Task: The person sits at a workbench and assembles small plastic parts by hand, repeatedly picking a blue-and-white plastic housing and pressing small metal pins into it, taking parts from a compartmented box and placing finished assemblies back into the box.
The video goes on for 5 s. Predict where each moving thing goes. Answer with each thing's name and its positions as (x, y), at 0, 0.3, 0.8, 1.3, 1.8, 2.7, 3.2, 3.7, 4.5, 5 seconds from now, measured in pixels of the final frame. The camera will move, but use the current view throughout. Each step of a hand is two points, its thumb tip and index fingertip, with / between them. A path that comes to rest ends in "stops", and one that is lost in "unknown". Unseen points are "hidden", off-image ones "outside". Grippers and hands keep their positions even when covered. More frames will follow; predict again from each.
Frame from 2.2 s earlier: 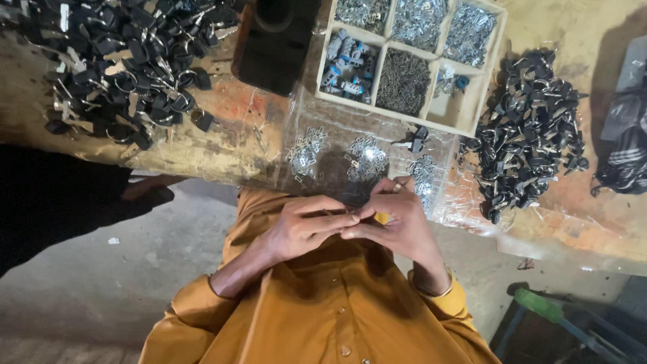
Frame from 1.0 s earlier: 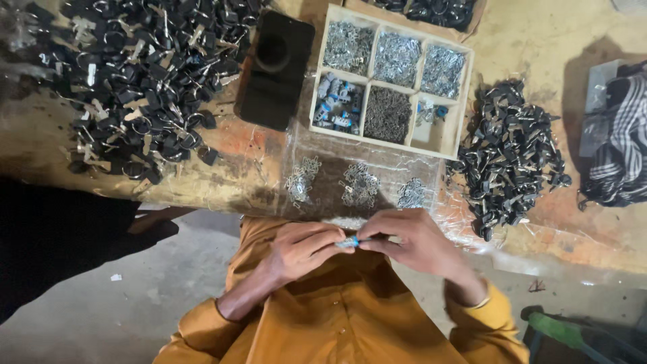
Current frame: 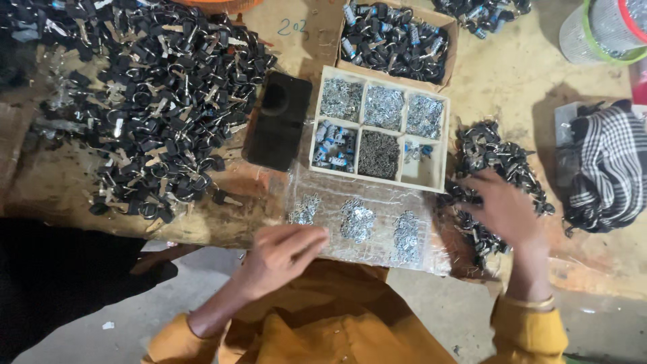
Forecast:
black-headed key set: hidden (457, 197) (425, 201) (402, 192) stops
left hand: (326, 244)/(325, 236) (328, 183)/(327, 174) (306, 160)/(311, 153) (381, 167)/(382, 149) (376, 160)/(379, 144) (370, 169)/(369, 153) stops
right hand: (458, 198)/(462, 179) (466, 202)/(471, 200) (431, 212)/(440, 209) (410, 199)/(411, 188) (392, 163)/(395, 156) (386, 159)/(382, 154) (384, 164)/(383, 148) (387, 165)/(389, 154) stops

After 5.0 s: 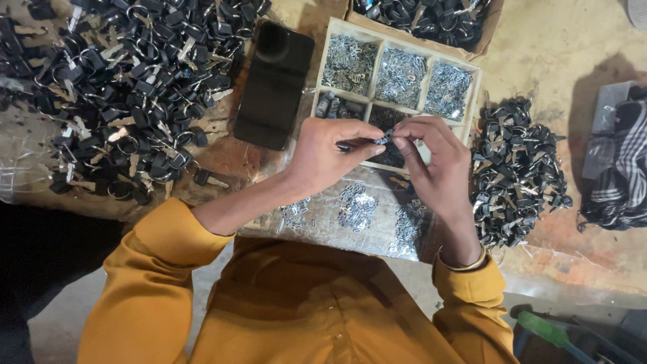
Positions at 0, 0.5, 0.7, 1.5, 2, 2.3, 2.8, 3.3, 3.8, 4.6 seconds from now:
right hand: (396, 140)/(401, 133) (390, 144)/(392, 134) (395, 144)/(396, 133) (408, 132)/(413, 125) (394, 141)/(387, 131) (392, 141)/(387, 130) (391, 139)/(387, 130) (401, 137)/(401, 121) (403, 133)/(407, 128) (397, 141)/(395, 138)

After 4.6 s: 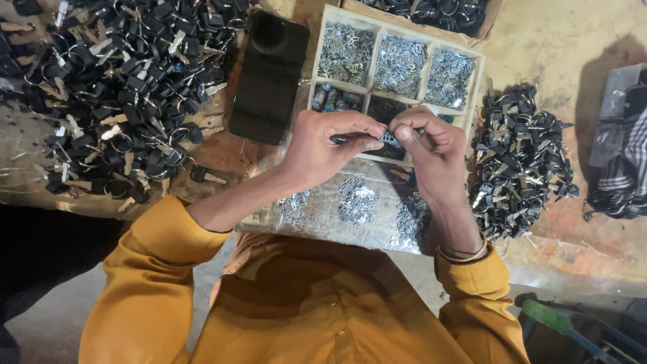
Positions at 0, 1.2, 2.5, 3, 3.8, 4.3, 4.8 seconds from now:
blue-capped lock cylinder: (388, 138) (388, 133) (387, 133) (385, 133) (387, 123) (373, 127) (335, 249)
left hand: (376, 143)/(379, 131) (375, 141)/(381, 126) (375, 141)/(380, 125) (376, 139)/(380, 123) (373, 130)/(378, 114) (360, 135)/(362, 122) (329, 254)/(328, 239)
right hand: (397, 132)/(395, 129) (404, 130)/(404, 119) (399, 136)/(397, 126) (396, 139)/(394, 125) (437, 130)/(418, 117) (436, 173)/(442, 170) (406, 187)/(413, 173)

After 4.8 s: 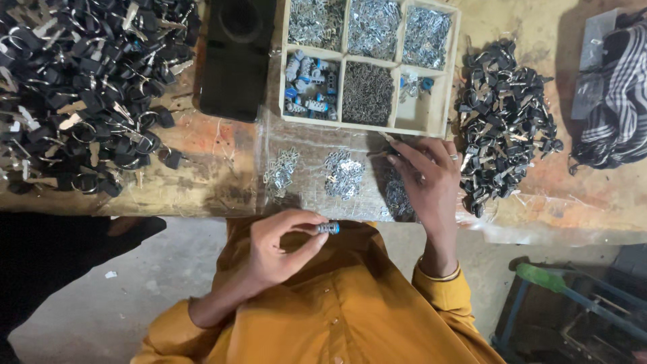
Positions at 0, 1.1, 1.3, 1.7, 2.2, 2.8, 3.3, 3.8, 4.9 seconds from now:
blue-capped lock cylinder: (328, 227) (322, 211) (326, 210) (328, 209) (327, 212) (343, 224) (363, 243) (337, 221) (330, 206)
left hand: (322, 234)/(319, 218) (317, 222)/(314, 209) (319, 220)/(317, 207) (318, 222)/(320, 212) (322, 223)/(318, 210) (335, 236)/(338, 227) (345, 255)/(355, 249) (332, 230)/(331, 218) (322, 216)/(324, 206)
right hand: (393, 159)/(399, 143) (361, 224)/(364, 218) (349, 218)/(350, 209) (338, 221)/(343, 208) (350, 226)/(349, 220) (352, 235)/(361, 226) (368, 258)/(374, 252) (367, 230)/(376, 213) (338, 217)/(341, 206)

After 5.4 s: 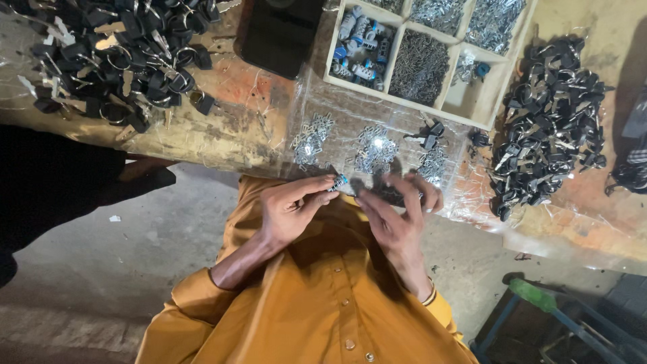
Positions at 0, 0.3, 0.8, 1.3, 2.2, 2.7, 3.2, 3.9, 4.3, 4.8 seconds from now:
left hand: (331, 190)/(332, 176) (333, 190)/(334, 177) (318, 186)/(321, 172) (322, 187)/(326, 172) (323, 190)/(326, 174) (325, 195)/(329, 181) (316, 196)/(321, 185) (322, 194)/(323, 177) (335, 192)/(336, 179) (335, 197)/(339, 189)
right hand: (358, 204)/(366, 193) (353, 203)/(356, 196) (334, 195)/(344, 178) (353, 188)/(352, 177) (340, 190)/(358, 158) (342, 196)/(363, 167) (330, 201)/(336, 189) (366, 185)/(365, 174) (356, 189)/(363, 184) (344, 199)/(356, 176)

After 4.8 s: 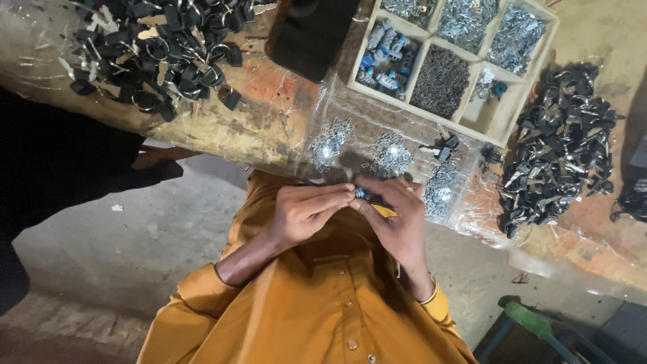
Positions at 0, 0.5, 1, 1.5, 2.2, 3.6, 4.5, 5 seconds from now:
blue-capped lock cylinder: (358, 193) (361, 206) (359, 196) (361, 204) hidden hidden hidden hidden
black-headed key set: (444, 147) (444, 147) (482, 207) (389, 208) hidden hidden hidden hidden
blue-capped lock cylinder: hidden hidden hidden hidden hidden hidden (408, 87) (393, 82)
black-headed key set: hidden hidden hidden hidden hidden (456, 159) (443, 149) (435, 143)
left hand: (344, 201)/(349, 193) (353, 210)/(360, 200) (353, 196)/(359, 188) (353, 203)/(359, 195) (365, 211)/(359, 196) (370, 81)/(371, 81) (402, 91)/(411, 79) (387, 89)/(398, 72)
right hand: (353, 205)/(366, 183) (382, 197)/(389, 179) (462, 194)/(476, 185) (371, 210)/(375, 196) outside (457, 159)/(468, 161) unknown

